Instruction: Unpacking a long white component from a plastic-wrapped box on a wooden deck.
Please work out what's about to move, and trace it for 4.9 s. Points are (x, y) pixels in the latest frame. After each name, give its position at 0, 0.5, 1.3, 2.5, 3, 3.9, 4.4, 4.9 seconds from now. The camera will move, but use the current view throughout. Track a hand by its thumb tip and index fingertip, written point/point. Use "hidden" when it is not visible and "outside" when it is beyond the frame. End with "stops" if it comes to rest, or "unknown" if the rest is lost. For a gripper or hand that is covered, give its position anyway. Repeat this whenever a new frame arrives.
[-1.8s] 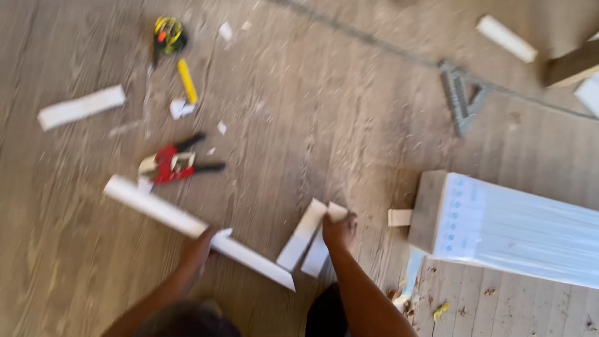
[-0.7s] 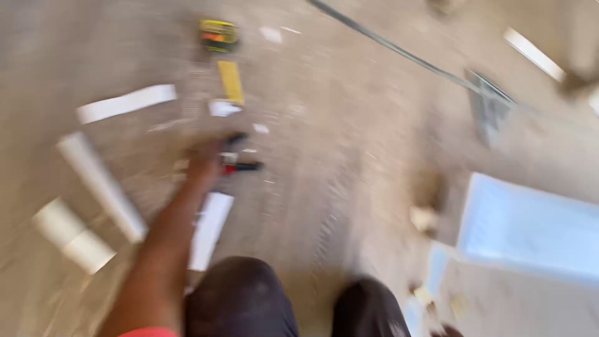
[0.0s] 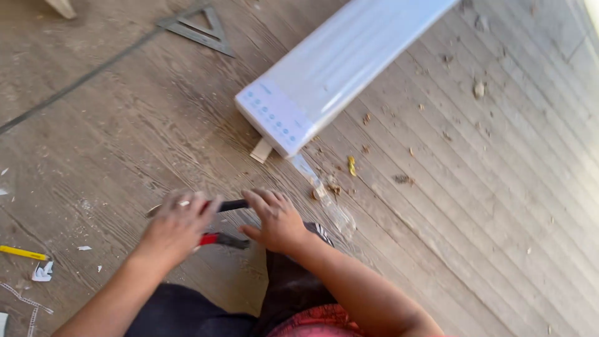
red pipe cutter with black handles: (208, 232) (373, 219) (393, 146) (375, 123) (372, 184) (394, 215) (414, 143) (401, 113)
long white package of panels: (332, 66) (332, 66) (332, 66) (332, 66) (327, 83) (322, 67) stops
clear plastic wrap: (309, 89) (309, 89) (309, 89) (324, 68) (336, 68) (349, 77) (357, 79) (353, 78)
left hand: (195, 227)/(212, 199) (341, 229)/(395, 199) (320, 81)/(326, 85) (321, 79)/(320, 82) (352, 100)/(332, 79) (350, 103)/(345, 98) (351, 102)/(350, 106) (350, 103)/(349, 110)
right hand: (247, 228)/(248, 189) (377, 235)/(373, 216) (429, 139)/(421, 164) (398, 102)/(405, 130) (400, 180)/(397, 206) (409, 228)/(403, 238) (432, 144)/(435, 156) (420, 104)/(430, 123)

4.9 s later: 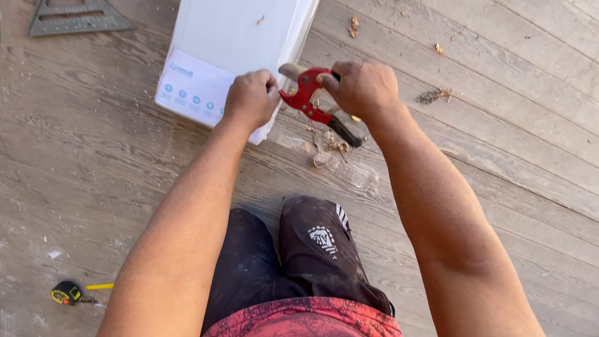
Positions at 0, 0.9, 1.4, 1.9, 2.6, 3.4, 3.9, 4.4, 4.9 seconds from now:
red pipe cutter with black handles: (311, 95) (308, 135) (294, 128) (293, 156) (293, 135) (284, 150) (272, 169) (270, 179) (270, 178)
clear plastic wrap: (264, 70) (256, 88) (257, 84) (246, 77) (254, 85) (245, 78) (240, 77) (234, 76) (239, 79)
left hand: (272, 92)/(274, 98) (256, 111)/(255, 112) (262, 108)/(260, 108) (247, 89)/(247, 89) (264, 104)/(258, 114) (240, 95)/(237, 101) (234, 95)/(233, 93) (232, 88)/(234, 93) (237, 97)/(227, 101)
right hand: (323, 79)/(340, 85) (321, 128)/(330, 129) (308, 120)/(318, 126) (309, 144)/(325, 153) (309, 115)/(322, 127) (302, 137)/(317, 146) (292, 160)/(308, 170) (290, 173)/(305, 178) (289, 177)/(304, 179)

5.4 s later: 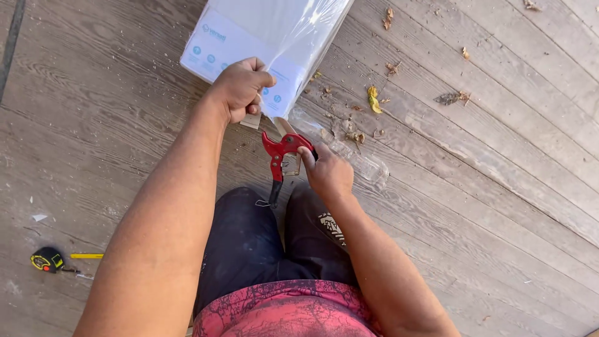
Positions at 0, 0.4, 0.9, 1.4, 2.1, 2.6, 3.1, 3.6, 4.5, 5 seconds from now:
red pipe cutter with black handles: (284, 150) (279, 135) (276, 137) (286, 145) (283, 158) (275, 163) (274, 138) (293, 157) (337, 163) (356, 118)
clear plastic wrap: (276, 56) (269, 57) (275, 68) (272, 71) (273, 67) (271, 68) (271, 68) (264, 56) (254, 43) (268, 46)
left hand: (271, 79)/(261, 77) (263, 86)/(251, 81) (262, 99)/(258, 98) (259, 98)/(256, 100) (252, 101)/(249, 103) (249, 100)/(248, 101) (251, 103)/(249, 103) (240, 90)/(236, 90) (234, 61)/(234, 64) (252, 81)/(252, 78)
right hand: (301, 147)/(317, 156) (297, 135)/(312, 144) (289, 139)/(303, 147) (299, 154)/(315, 159) (292, 167)/(311, 171) (283, 168)/(298, 168) (283, 147)/(302, 151) (304, 164)/(317, 162) (361, 172)/(358, 180) (384, 126)/(378, 143)

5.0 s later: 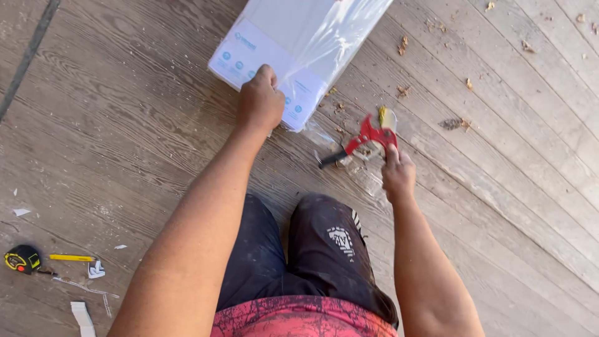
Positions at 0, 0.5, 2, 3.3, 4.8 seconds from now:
red pipe cutter with black handles: (369, 139) (381, 154) stops
clear plastic wrap: (292, 64) (280, 71) outside (252, 8) (252, 8)
left hand: (278, 94)/(278, 91) (266, 96)/(260, 94) (248, 5)/outside (90, 112)/(78, 113) (284, 48)/(285, 47)
right hand: (396, 149)/(389, 164) (330, 84)/(347, 94) (320, 73)/(333, 95) (319, 68)/(329, 92) (313, 189)/(319, 178)

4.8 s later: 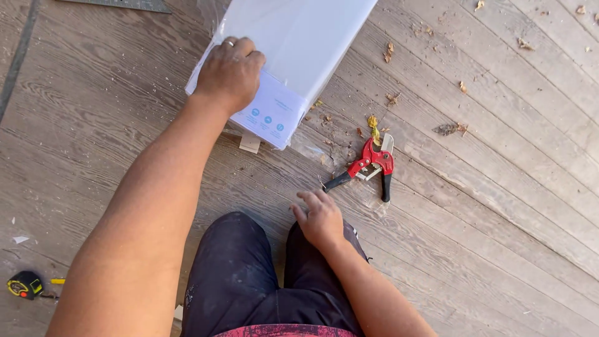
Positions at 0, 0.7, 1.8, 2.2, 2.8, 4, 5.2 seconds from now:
long white package of panels: (285, 58) (285, 58) (285, 58) (285, 58) (285, 58) (285, 58) (275, 69)
clear plastic wrap: (213, 17) (213, 17) (213, 17) (213, 17) (213, 17) (280, 149) (195, 84)
left hand: (253, 60)/(255, 58) (249, 68)/(251, 71) (213, 123)/(199, 105) (268, 132)/(263, 113) (295, 162)/(296, 148) (272, 146)/(270, 147) (191, 86)/(193, 91)
right hand: (297, 203)/(304, 191) (307, 144)/(316, 137) (379, 163)/(404, 158) (374, 178)/(394, 165) (331, 122)/(339, 126) (288, 140)/(288, 148) (275, 144)/(275, 159)

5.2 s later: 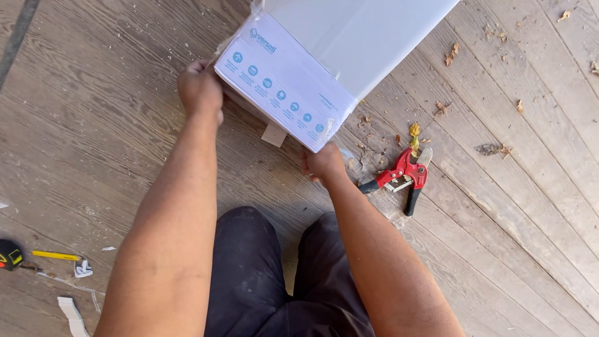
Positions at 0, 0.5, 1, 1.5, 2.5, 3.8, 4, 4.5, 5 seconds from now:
red pipe cutter with black handles: (405, 172) (405, 172) (405, 172) (392, 171) (362, 122) (365, 127) (361, 122) (344, 182) (384, 203)
long white package of panels: (323, 58) (316, 63) (347, 44) (337, 58) stops
clear plastic wrap: (225, 61) (217, 50) outside stops
left hand: (219, 63)/(220, 69) (205, 49)/(203, 55) (344, 109)/(357, 77) (337, 111)/(341, 93) (313, 139)/(341, 92) (315, 112)/(340, 85) (316, 112)/(341, 85) (321, 105)/(349, 84) (357, 110)/(358, 102)
right hand: (305, 143)/(304, 160) (305, 146)/(303, 153) (408, 182)/(417, 181) (401, 199)/(421, 186) (398, 134)/(404, 126) (407, 139)/(407, 139) (399, 124)/(403, 127) (372, 178)/(366, 175) (419, 216)/(424, 210)

